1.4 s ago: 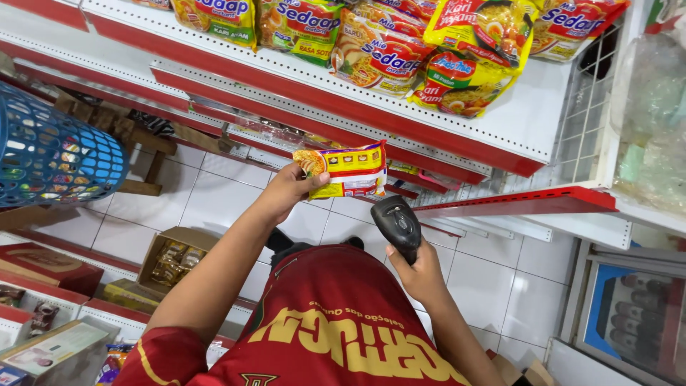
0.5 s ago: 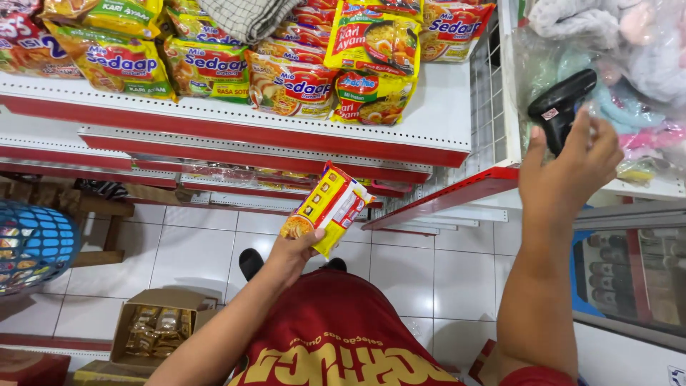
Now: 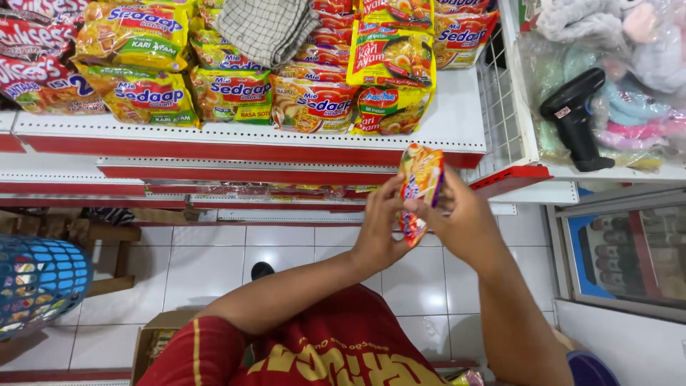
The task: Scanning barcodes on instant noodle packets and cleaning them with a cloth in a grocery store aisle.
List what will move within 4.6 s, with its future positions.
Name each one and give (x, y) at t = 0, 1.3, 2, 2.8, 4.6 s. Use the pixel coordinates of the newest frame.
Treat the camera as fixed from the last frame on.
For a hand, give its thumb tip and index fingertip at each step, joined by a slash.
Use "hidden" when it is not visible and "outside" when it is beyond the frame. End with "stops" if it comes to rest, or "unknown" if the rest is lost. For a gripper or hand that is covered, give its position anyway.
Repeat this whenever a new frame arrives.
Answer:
orange and yellow Mie Sedaap noodle packet: (420, 193) (446, 52) (470, 66) hidden hidden
left hand: (421, 229)/(407, 199) (437, 178)/(457, 134) (439, 179)/(463, 136) (166, 329)/(160, 324) unknown
right hand: (411, 203)/(424, 161) (456, 73)/(461, 52) (459, 104)/(478, 99) (216, 269)/(231, 259) (136, 268)/(139, 258)

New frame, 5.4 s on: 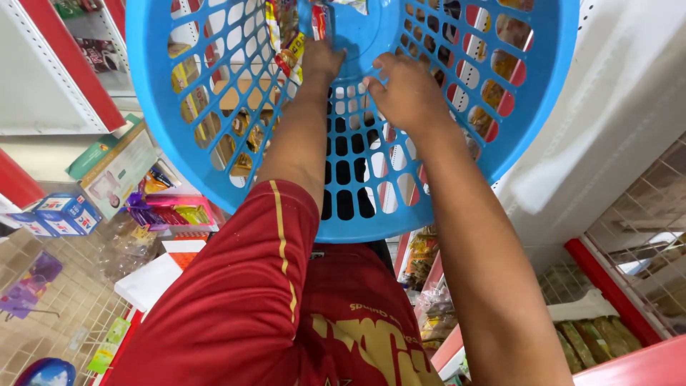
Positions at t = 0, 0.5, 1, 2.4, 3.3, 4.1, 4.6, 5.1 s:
orange and yellow Mie Sedaap noodle packet: (319, 24) (378, 80) (486, 235) outside outside outside outside outside
left hand: (346, 54)/(332, 46) (354, 96)/(365, 71) (472, 206)/(468, 186) outside outside outside outside outside
right hand: (367, 80)/(377, 63) (418, 85)/(433, 55) (522, 259)/(525, 215) outside outside outside outside outside

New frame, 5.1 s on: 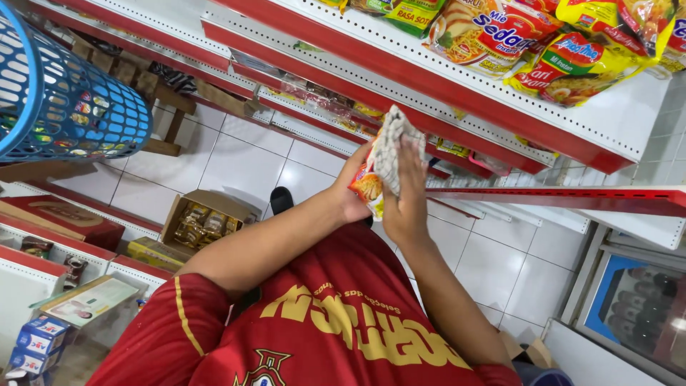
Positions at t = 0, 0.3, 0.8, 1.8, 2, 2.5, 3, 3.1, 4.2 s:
grey checkered cloth: (394, 148) (373, 197) hidden hidden hidden hidden hidden hidden hidden
orange and yellow Mie Sedaap noodle packet: (369, 180) (345, 148) (325, 142) (378, 157) (421, 167) (486, 168) (456, 139) (455, 137) (479, 160)
left hand: (376, 143)/(407, 145) (332, 123)/(364, 133) (243, 125)/(334, 128) (337, 181)/(364, 142) (381, 182)/(405, 151) (469, 171)/(473, 151) (442, 150)/(444, 129) (440, 147)/(441, 127) (463, 182)/(464, 154)
right hand: (388, 177)/(402, 142) (393, 193)/(382, 180) outside (413, 186)/(410, 182) (456, 199)/(451, 192) outside outside outside outside

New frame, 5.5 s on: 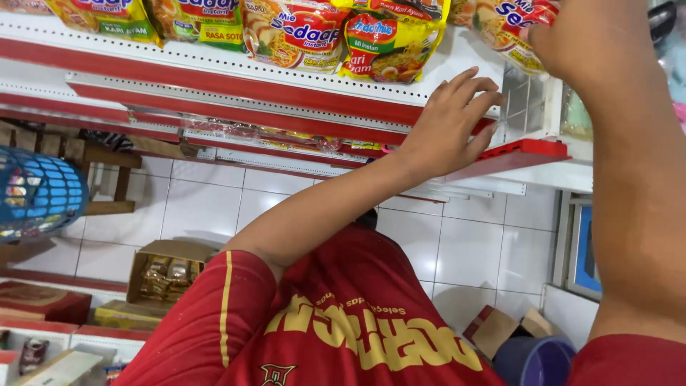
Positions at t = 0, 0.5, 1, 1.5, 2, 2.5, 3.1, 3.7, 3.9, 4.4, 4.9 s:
orange and yellow Mie Sedaap noodle packet: (514, 27) outside outside (500, 16) stops
orange and yellow Mie Sedaap noodle packet: hidden hidden hidden hidden hidden (93, 194) (93, 194) (93, 194) (93, 194) (129, 213) (111, 208)
left hand: (491, 128)/(502, 95) (510, 61)/(511, 26) (513, 46)/(514, 16) (304, 227)/(300, 223) (190, 343)/(190, 350) (152, 346)/(149, 357) outside/(11, 263) (117, 215)/(107, 222) (128, 210)/(121, 217) (137, 218)/(136, 221) (143, 218)/(137, 218)

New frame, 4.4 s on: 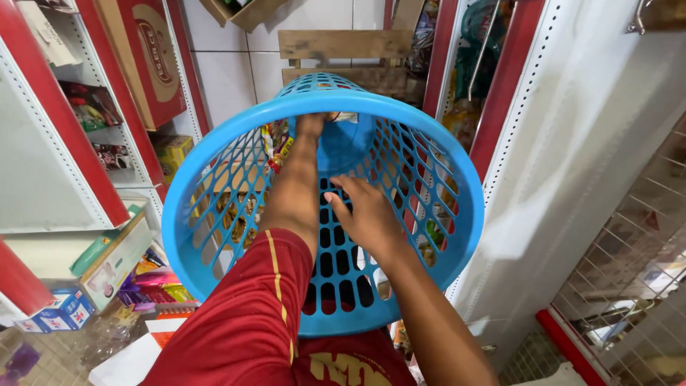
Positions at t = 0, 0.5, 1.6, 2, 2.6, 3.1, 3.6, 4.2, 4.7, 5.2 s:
grey checkered cloth: outside outside outside outside outside outside outside outside (626, 351) (475, 353)
orange and yellow Mie Sedaap noodle packet: (339, 116) (356, 138) (469, 374) outside outside outside outside outside outside (577, 377)
left hand: (327, 105)/(316, 95) (352, 147)/(342, 133) (410, 260)/(383, 247) (537, 263)/(505, 255) (523, 276)/(513, 258) (582, 345)/(583, 320) outside/(616, 368) outside/(616, 369) outside/(600, 365) (548, 298)/(550, 287)
right hand: (326, 199)/(333, 182) (350, 213)/(356, 196) (457, 307)/(449, 272) (529, 332)/(519, 291) (480, 362)/(474, 329) outside outside outside outside outside

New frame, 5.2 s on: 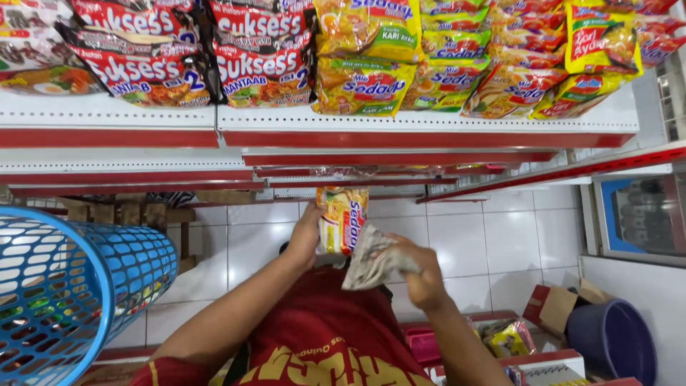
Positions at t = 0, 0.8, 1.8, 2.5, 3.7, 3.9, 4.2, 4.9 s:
grey checkered cloth: (375, 261) (365, 241) (465, 26) (465, 26) (465, 26) (465, 26) hidden hidden
orange and yellow Mie Sedaap noodle packet: (342, 220) (345, 192) (427, 177) (478, 182) (589, 168) (593, 165) (587, 168) (631, 181)
left hand: (324, 210)/(334, 201) (331, 178)/(364, 185) (382, 156)/(430, 153) (482, 207)/(475, 184) (598, 186)/(573, 162) (601, 181)/(576, 160) (595, 185)/(572, 166) (632, 206)/(609, 182)
right hand: (401, 268)/(384, 259) (380, 250)/(373, 233) (478, 182)/(471, 171) (517, 203)/(511, 204) outside outside (651, 221)/(647, 205) outside

